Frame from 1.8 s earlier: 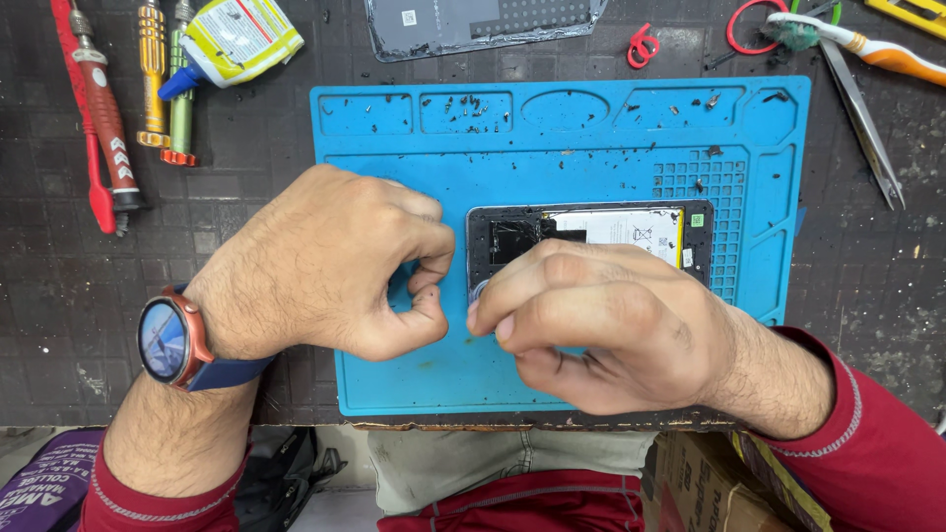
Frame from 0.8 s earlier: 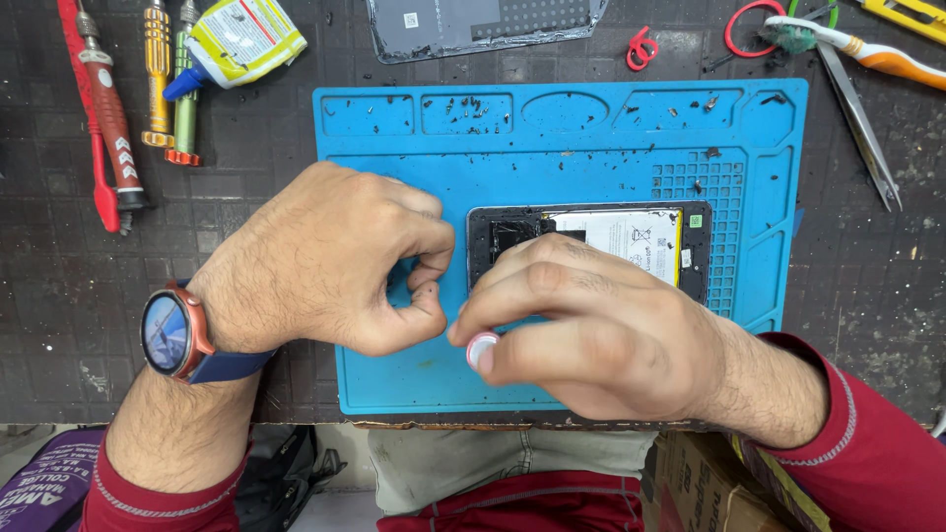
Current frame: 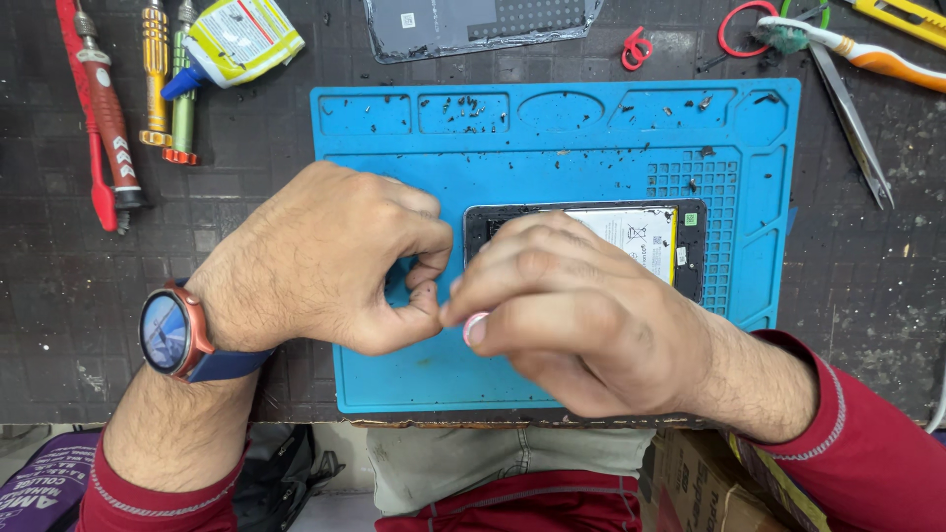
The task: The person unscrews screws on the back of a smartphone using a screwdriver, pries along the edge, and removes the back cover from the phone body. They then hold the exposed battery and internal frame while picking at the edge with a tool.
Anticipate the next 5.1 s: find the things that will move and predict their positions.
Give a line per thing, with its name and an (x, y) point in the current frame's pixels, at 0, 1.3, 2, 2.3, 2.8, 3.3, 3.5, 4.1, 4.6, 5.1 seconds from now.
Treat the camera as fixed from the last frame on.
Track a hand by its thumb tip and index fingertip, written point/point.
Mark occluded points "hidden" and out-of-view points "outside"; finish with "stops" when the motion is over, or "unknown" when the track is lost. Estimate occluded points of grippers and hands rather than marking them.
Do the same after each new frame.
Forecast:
pink-red metal precision screwdriver: (475, 328) (657, 192) (652, 194) (637, 198) (633, 199) (630, 200) (639, 197) (591, 220) (587, 225) (571, 227)
smartphone with exposed battery: (597, 233) (597, 233) (597, 233) (581, 255) (588, 247) (593, 251) (586, 250) (586, 250) (586, 250) (566, 253)
left hand: (424, 306)/(401, 285) (472, 325)/(434, 313) (461, 332)/(438, 331) (479, 329)/(446, 319) (477, 310)/(445, 298) (465, 296)/(447, 287) (461, 286)/(444, 278) (471, 304)/(458, 283) (472, 302)/(469, 272) (460, 306)/(459, 289)
right hand: (479, 349)/(477, 328) (676, 187)/(779, 117) (669, 184)/(765, 127) (658, 192)/(750, 136) (654, 198)/(753, 132) (656, 196)/(745, 127) (656, 190)/(732, 127) (603, 219)/(639, 169) (597, 227)/(627, 183) (585, 230)/(611, 197)

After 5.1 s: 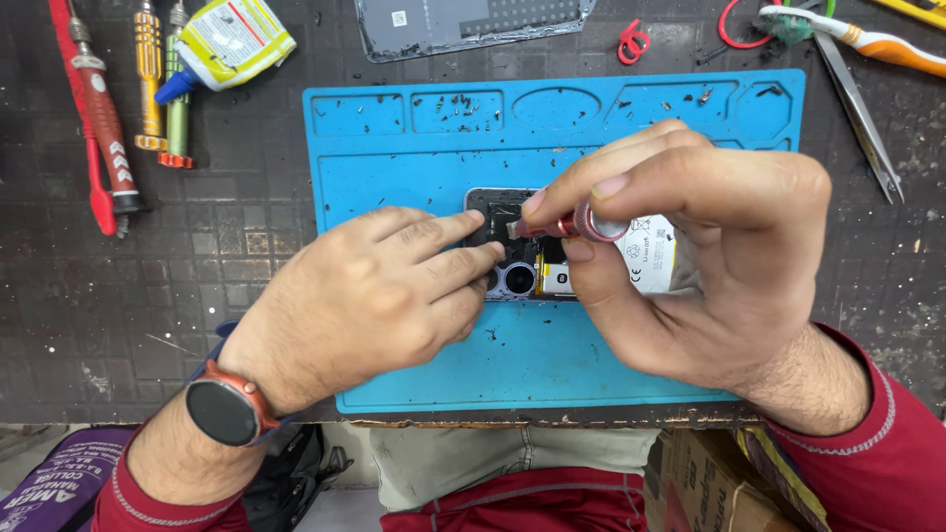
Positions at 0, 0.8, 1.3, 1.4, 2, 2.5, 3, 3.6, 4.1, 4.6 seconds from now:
pink-red metal precision screwdriver: (566, 225) (509, 293) (505, 308) (501, 315) (475, 355) (468, 337) (471, 331) (466, 349) (466, 329) (477, 325)
smartphone with exposed battery: (562, 251) (586, 222) (586, 222) (586, 222) (590, 238) (603, 239) stops
left hand: (458, 304)/(458, 287) (442, 267)/(424, 250) (442, 272)/(423, 256) (443, 268)/(424, 254) (466, 311)/(489, 182) (464, 310)/(487, 185) (463, 312)/(487, 189) stops
right hand: (581, 227)/(604, 193) (507, 287)/(529, 258) (505, 307)/(509, 282) (505, 327)/(504, 310) (480, 369)/(479, 372) (486, 349)/(475, 349) (476, 359)/(468, 356) (481, 358)/(475, 369) (479, 352)/(470, 357) (479, 332)/(478, 330)

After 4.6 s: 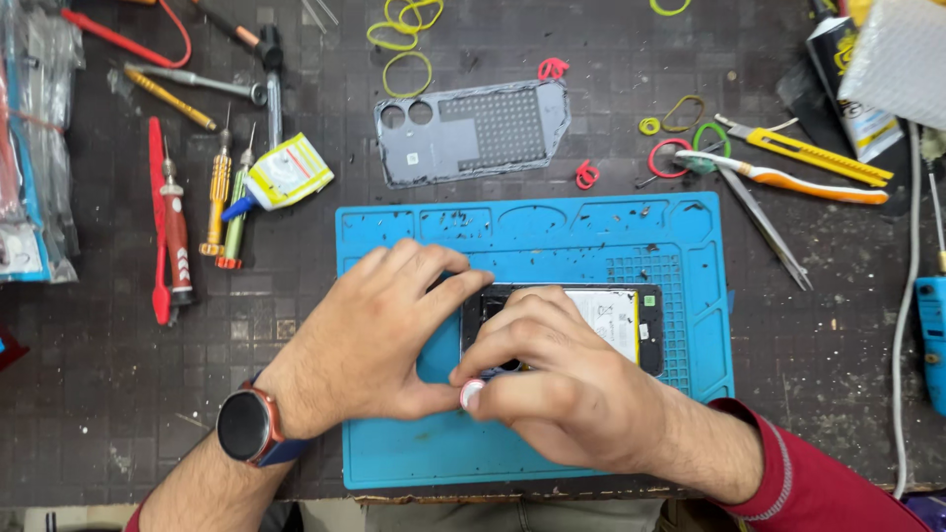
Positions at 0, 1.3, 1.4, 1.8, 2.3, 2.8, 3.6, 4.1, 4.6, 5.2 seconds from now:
pink-red metal precision screwdriver: (471, 392) (587, 262) (577, 268) (529, 295) (528, 299) (521, 322) (494, 369) (479, 392) (479, 399) (471, 393)
smartphone with exposed battery: (569, 322) (550, 326) stops
left hand: (462, 388)/(479, 282) (466, 381)/(474, 337) (468, 381)/(474, 341) (463, 382)/(465, 359) (455, 388)/(445, 380) (442, 367)/(422, 361) (445, 365)/(432, 351) (447, 380)/(436, 360) (446, 382)/(437, 359) (445, 383)/(431, 369)
right hand: (473, 400)/(473, 394) (602, 264)/(664, 228) (588, 272)/(640, 237) (539, 302)/(564, 271) (536, 305)/(564, 274) (531, 333)/(560, 296) (495, 373)/(503, 349) (481, 408)/(481, 397) (471, 404)/(476, 393) (474, 409)/(471, 404)

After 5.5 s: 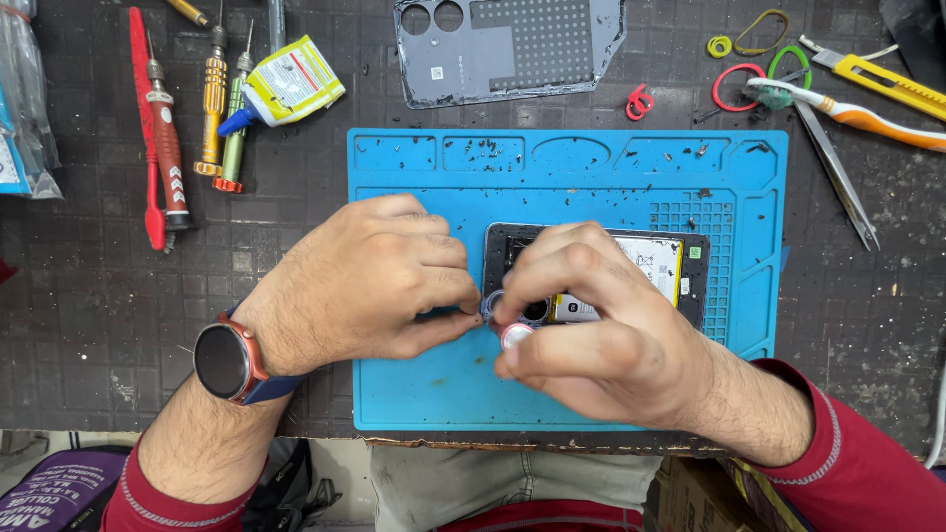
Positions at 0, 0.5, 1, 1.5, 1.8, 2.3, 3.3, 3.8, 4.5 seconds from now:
pink-red metal precision screwdriver: (513, 334) (517, 327) (560, 286) (522, 310) (519, 313) (522, 320) (517, 328) (518, 332) (506, 325)
right hand: (498, 349)/(517, 344) (502, 330)/(527, 331) (555, 293)/(589, 264) (523, 314)/(543, 294) (518, 319)/(539, 299) (519, 328)/(536, 312) (514, 339)/(530, 331) (511, 345)/(531, 339) (501, 346)/(517, 334)

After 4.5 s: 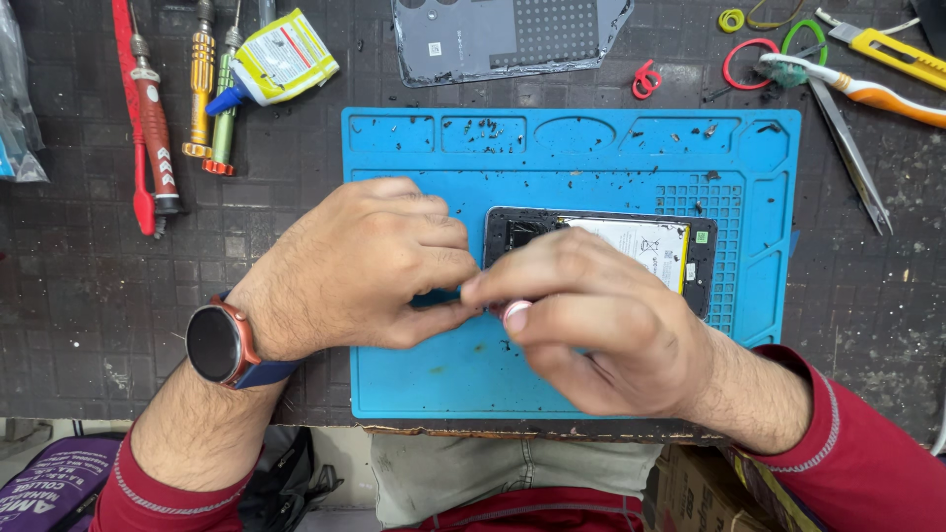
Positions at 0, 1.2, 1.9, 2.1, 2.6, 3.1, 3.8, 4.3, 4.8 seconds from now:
pink-red metal precision screwdriver: (513, 312) (534, 291) (812, 51) (833, 90) (833, 90) (833, 90) (834, 68) (866, 162) (795, 216)
smartphone with exposed battery: (602, 251) (602, 251) (602, 251) (602, 251) (602, 251) (602, 251) (602, 251) (603, 266) (576, 269)
left hand: (465, 315)/(455, 293) (464, 313)/(453, 297) (456, 292)/(446, 281) (460, 268)/(446, 252) (457, 258)/(444, 242) (460, 257)/(444, 244) (499, 283)/(510, 243) (514, 327)/(553, 221) (495, 323)/(516, 221)
right hand: (505, 334)/(523, 322) (543, 278)/(564, 242) (777, 77)/(828, 42) (617, 254)/(638, 147) (651, 219)/(668, 141) (784, 93)/(820, 64) (849, 94)/(852, 65) (803, 188)/(897, 124) (732, 242)/(857, 170)

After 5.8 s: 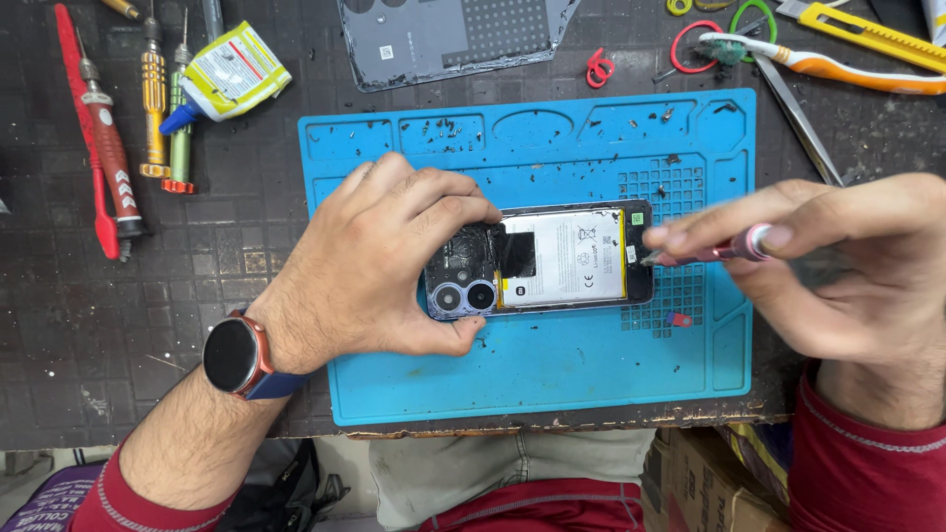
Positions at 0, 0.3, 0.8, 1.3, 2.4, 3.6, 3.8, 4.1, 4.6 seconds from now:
pink-red metal precision screwdriver: (709, 251) (703, 250) (713, 255) (718, 257) (714, 251) (738, 235) (737, 238) (644, 262) (614, 285)
left hand: (467, 319)/(484, 219) (468, 316)/(483, 216) (465, 317)/(483, 219) (466, 314)/(484, 219) (458, 316)/(478, 219) (457, 317)/(474, 220) (465, 320)/(475, 221) (487, 285)/(482, 217) (491, 286)/(491, 267)
right hand: (733, 260)/(771, 245) (728, 249)/(767, 226) (723, 264)/(773, 250) (704, 277)/(768, 252) (715, 263)/(767, 237) (729, 232)/(802, 174) (737, 235)/(822, 191) (690, 269)/(769, 251) (663, 298)/(733, 284)

